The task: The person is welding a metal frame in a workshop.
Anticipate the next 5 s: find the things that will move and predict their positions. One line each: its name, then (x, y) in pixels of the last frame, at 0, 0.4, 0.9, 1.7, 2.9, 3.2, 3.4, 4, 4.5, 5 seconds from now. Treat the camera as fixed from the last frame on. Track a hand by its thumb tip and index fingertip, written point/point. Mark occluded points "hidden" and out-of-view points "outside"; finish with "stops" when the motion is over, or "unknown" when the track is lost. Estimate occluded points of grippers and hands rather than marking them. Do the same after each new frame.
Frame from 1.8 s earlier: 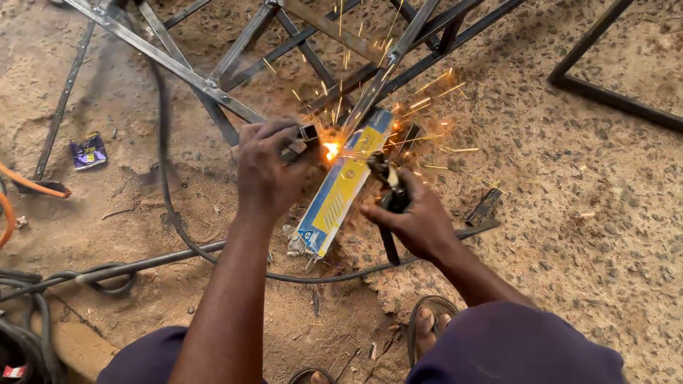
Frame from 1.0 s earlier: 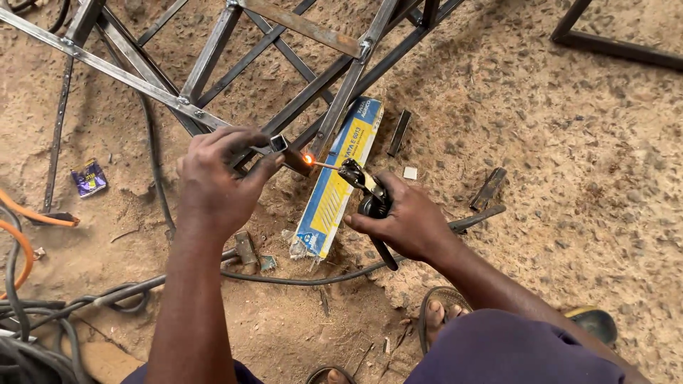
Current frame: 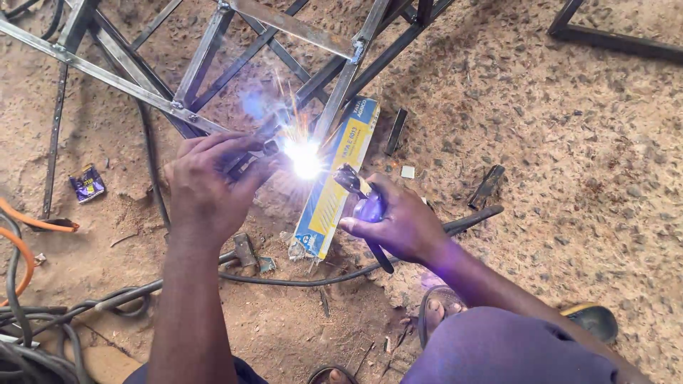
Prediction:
black welding electrode holder: (368, 199) (375, 195) (368, 197) (571, 180) (648, 202) stops
short square steel tube: (280, 154) (284, 153) (278, 150) (290, 156) (299, 149) stops
left hand: (275, 167)/(259, 145) (273, 165)/(257, 147) (274, 160)/(257, 143) (273, 165)/(259, 152) (163, 101)/(225, 70) (98, 108)/(166, 72) (158, 85)/(226, 55) (135, 109)/(202, 76) (166, 98)/(209, 73) (180, 83)/(231, 62)
right hand: (344, 227)/(362, 189) (352, 223)/(378, 176) (347, 228)/(371, 183) (537, 200)/(616, 158) (506, 193)/(577, 154) (501, 197)/(563, 159) (490, 202)/(548, 163) (486, 206)/(540, 165) (473, 210)/(522, 167) (476, 216)/(519, 175)

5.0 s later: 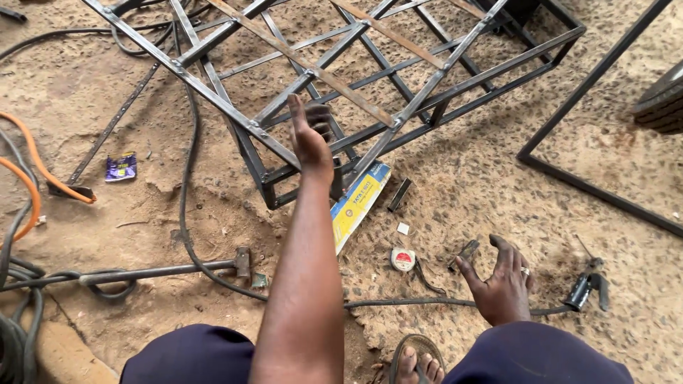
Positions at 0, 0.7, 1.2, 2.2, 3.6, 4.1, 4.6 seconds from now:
welded metal grid panel: (306, 51) (306, 51) (306, 51) (306, 51) (281, 43) (285, 67) (307, 60)
short square steel tube: (337, 179) (337, 179) (337, 179) (337, 179) hidden (67, 248) (15, 103)
left hand: (283, 102)/(313, 102) (292, 88)/(297, 110) (294, 110)/(319, 124) (288, 84)/(295, 109) unknown
right hand: (459, 262)/(494, 239) (457, 270)/(478, 255) (449, 282)/(462, 265) (436, 293)/(441, 274) (490, 148)/(488, 108) (479, 192)/(479, 181) unknown

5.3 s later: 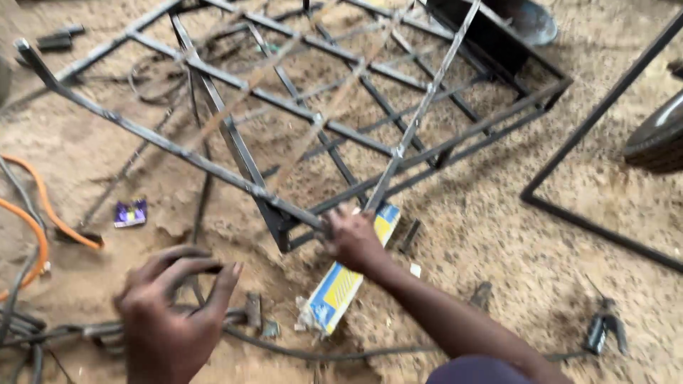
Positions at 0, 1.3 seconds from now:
welded metal grid panel: (283, 75) (293, 92)
short square steel tube: (36, 64) (59, 62)
short square steel tube: (410, 237) (450, 301)
left hand: (224, 266)/(206, 262) (343, 240)/(335, 273)
right hand: (323, 233)/(330, 219) (443, 289)/(450, 279)

